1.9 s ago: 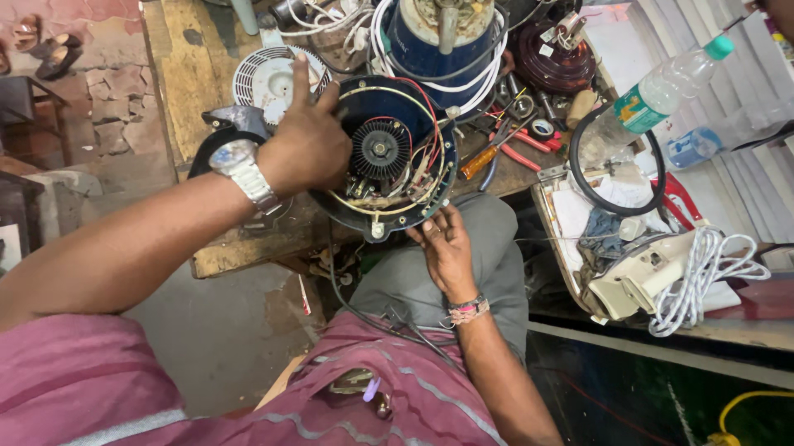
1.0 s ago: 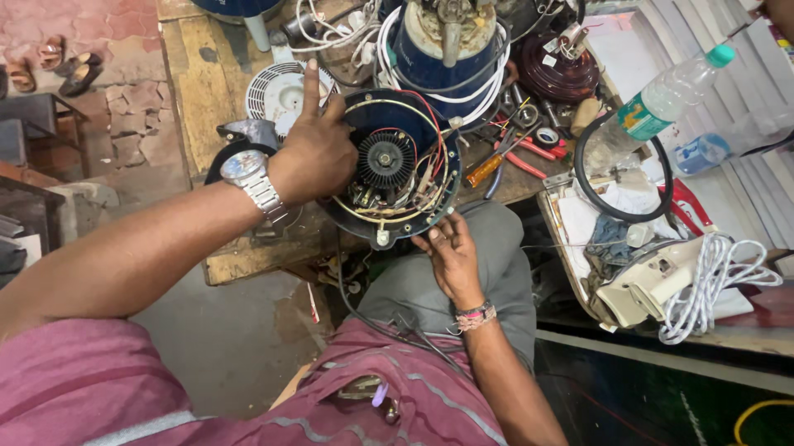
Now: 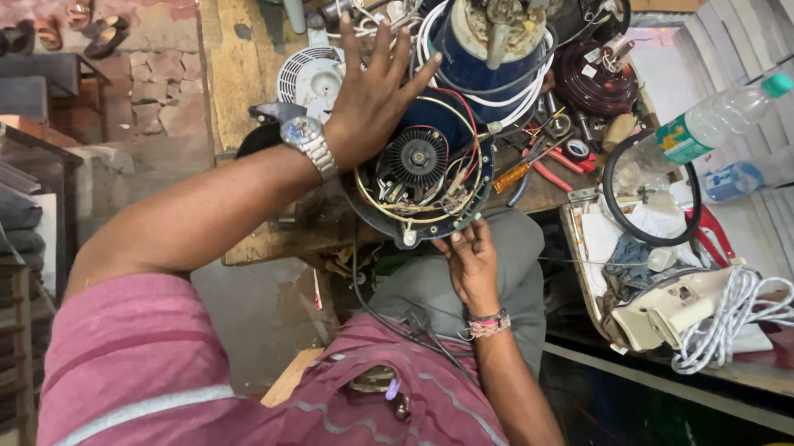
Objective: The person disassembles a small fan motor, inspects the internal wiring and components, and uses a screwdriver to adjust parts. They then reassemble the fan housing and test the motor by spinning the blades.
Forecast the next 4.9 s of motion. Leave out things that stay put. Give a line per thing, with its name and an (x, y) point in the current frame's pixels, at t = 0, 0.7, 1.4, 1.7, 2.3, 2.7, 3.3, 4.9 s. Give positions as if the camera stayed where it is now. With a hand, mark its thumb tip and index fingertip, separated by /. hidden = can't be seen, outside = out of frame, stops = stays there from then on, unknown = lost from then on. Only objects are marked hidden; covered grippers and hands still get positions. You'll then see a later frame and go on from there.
left hand: (400, 99)/(435, 55) (386, 108)/(390, 96) (378, 92)/(378, 86) (382, 83)/(373, 77) (381, 105)/(356, 111) (380, 106)/(357, 106) (379, 105)/(361, 108) (362, 60)/(357, 63)
right hand: (456, 235)/(465, 210) (455, 237)/(463, 213) (459, 236)/(466, 212) (458, 237)/(465, 213) (442, 224)/(447, 188) (353, 157)/(351, 147) (340, 157)/(341, 136) (388, 216)/(379, 202)

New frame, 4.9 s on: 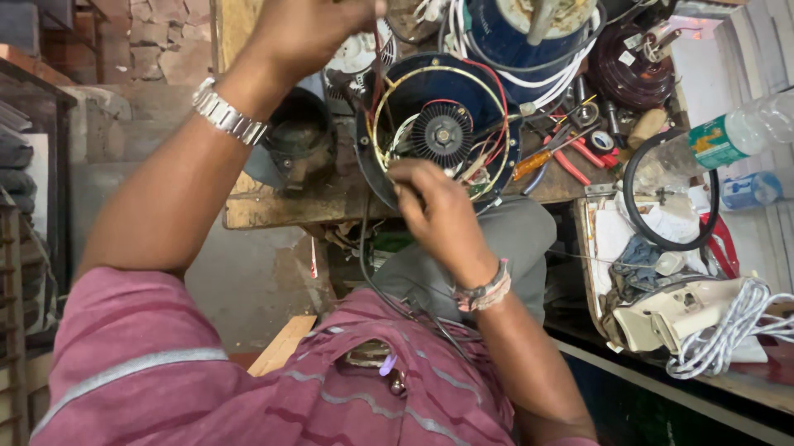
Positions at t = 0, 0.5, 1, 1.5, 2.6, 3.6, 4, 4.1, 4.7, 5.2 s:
left hand: (389, 13)/(383, 16) (408, 49)/(409, 20) (421, 218)/(434, 181) (423, 246)/(450, 190) (458, 234)/(492, 163) (469, 224)/(483, 200) (472, 224)/(478, 208) (473, 229)/(479, 209) (475, 218)/(492, 185) (472, 220)/(489, 180)
right hand: (399, 189)/(391, 173) (513, 186)/(514, 154) (505, 196)/(483, 176) (511, 197)/(497, 175) (507, 186)/(516, 179) (510, 181)/(514, 172) (504, 186)/(511, 171) stops

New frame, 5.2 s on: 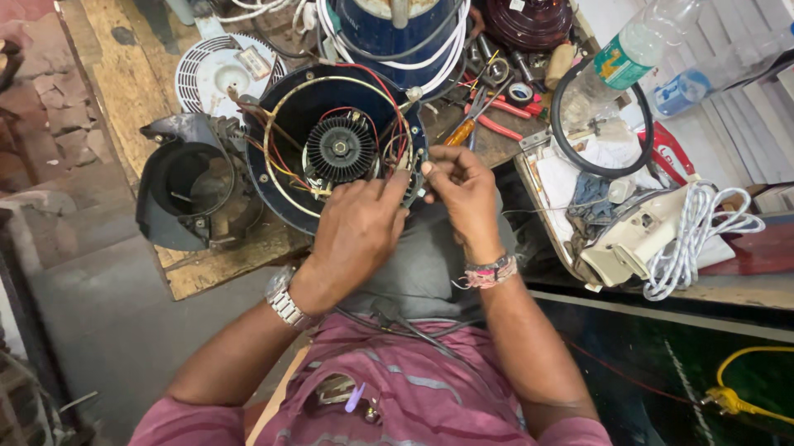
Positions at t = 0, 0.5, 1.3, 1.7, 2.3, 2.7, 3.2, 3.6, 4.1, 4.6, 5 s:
open dark blue motor housing with fan and wiring: (336, 150) (336, 150) (335, 147) (340, 151) (339, 149) (339, 149) (342, 160) (345, 145) (350, 144) (355, 151) (382, 163)
left hand: (403, 217)/(404, 173) (408, 233)/(405, 176) (399, 250)/(399, 191) (343, 168)/(329, 147) (342, 176)/(370, 135) (367, 193)/(370, 199) (349, 103)/(377, 102) (264, 163)/(230, 157) (292, 214)/(262, 183) (324, 220)/(277, 152) (369, 252)/(303, 180)
right hand: (425, 167)/(429, 150) (424, 168)/(425, 150) (424, 170)/(409, 136) (451, 157)/(447, 123) (421, 197)/(429, 179) (419, 199)/(427, 185) (420, 199)/(424, 190) (408, 215)/(415, 209) (404, 223)/(413, 211) (398, 176)/(387, 171) (401, 162)/(390, 154)

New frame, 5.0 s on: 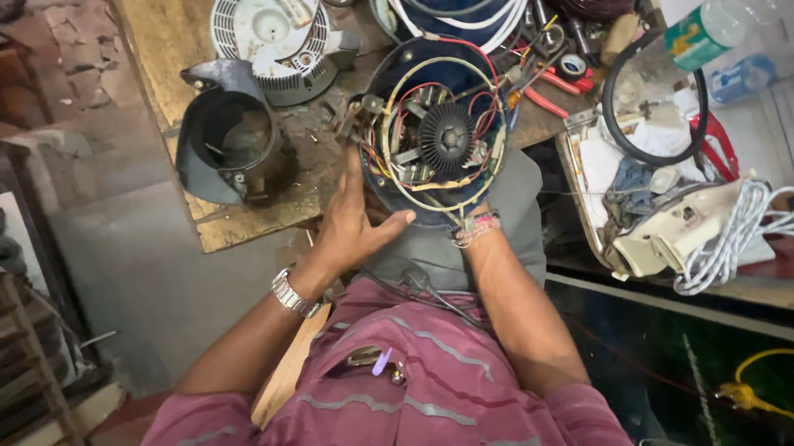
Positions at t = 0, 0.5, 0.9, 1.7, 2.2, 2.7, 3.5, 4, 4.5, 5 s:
open dark blue motor housing with fan and wiring: (437, 130) (438, 136) (412, 127) (373, 97) (331, 47) (351, 79) stops
black cylindrical plastic motor shroud: (232, 134) (232, 134) (232, 134) (232, 134) (232, 134) (232, 134) (232, 134) (223, 118) outside (358, 3)
left hand: (410, 220)/(348, 141) (424, 221)/(358, 151) (401, 200)/(333, 136) (373, 181)/(307, 129) (300, 107)/(262, 61) (292, 144)/(277, 116) (251, 161)/(257, 141) (241, 156)/(156, 78) (230, 34)/outside (329, 36)/outside
right hand: (443, 130)/(431, 121) (447, 126)/(435, 116) (440, 119)/(429, 109) (428, 185)/(422, 157) (406, 180)/(403, 115) (411, 173)/(413, 141) (423, 161)/(421, 153) (418, 168)/(417, 153) stops

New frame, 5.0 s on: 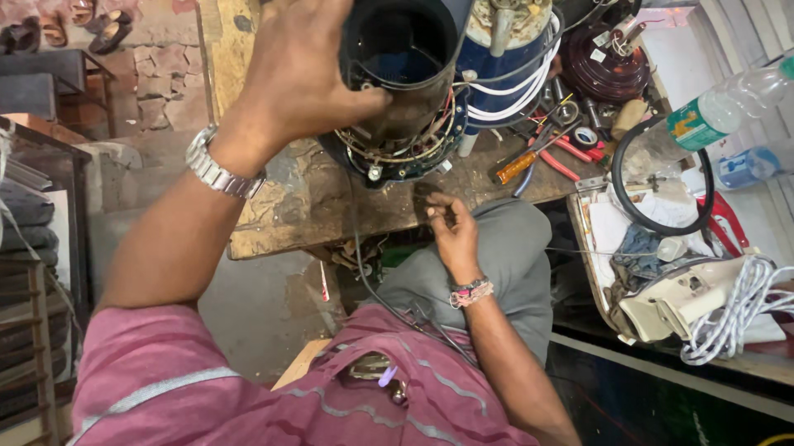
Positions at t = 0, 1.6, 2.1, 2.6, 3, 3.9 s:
open dark blue motor housing with fan and wiring: (397, 136) (397, 136) (378, 138) (380, 138) (398, 125) (398, 125)
black cylindrical plastic motor shroud: (399, 62) hidden hidden (392, 67) (398, 83) (403, 84)
right hand: (432, 212)/(433, 197) (438, 141)/(422, 118) (403, 191)/(403, 158) (403, 183)/(396, 159) (465, 113)/(461, 97) (466, 127)/(460, 102)

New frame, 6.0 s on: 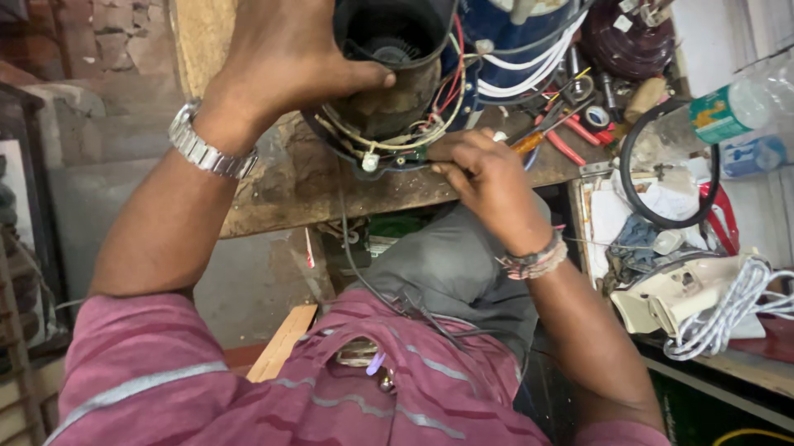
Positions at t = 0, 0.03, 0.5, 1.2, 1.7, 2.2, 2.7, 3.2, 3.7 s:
right hand: (445, 169)/(441, 156) (446, 164)/(443, 152) (475, 122)/(478, 115) (475, 137)/(483, 122) (471, 117)/(481, 104) (450, 155)/(460, 135) (467, 163)/(459, 129) (445, 123)/(450, 79) (426, 116)/(416, 77)

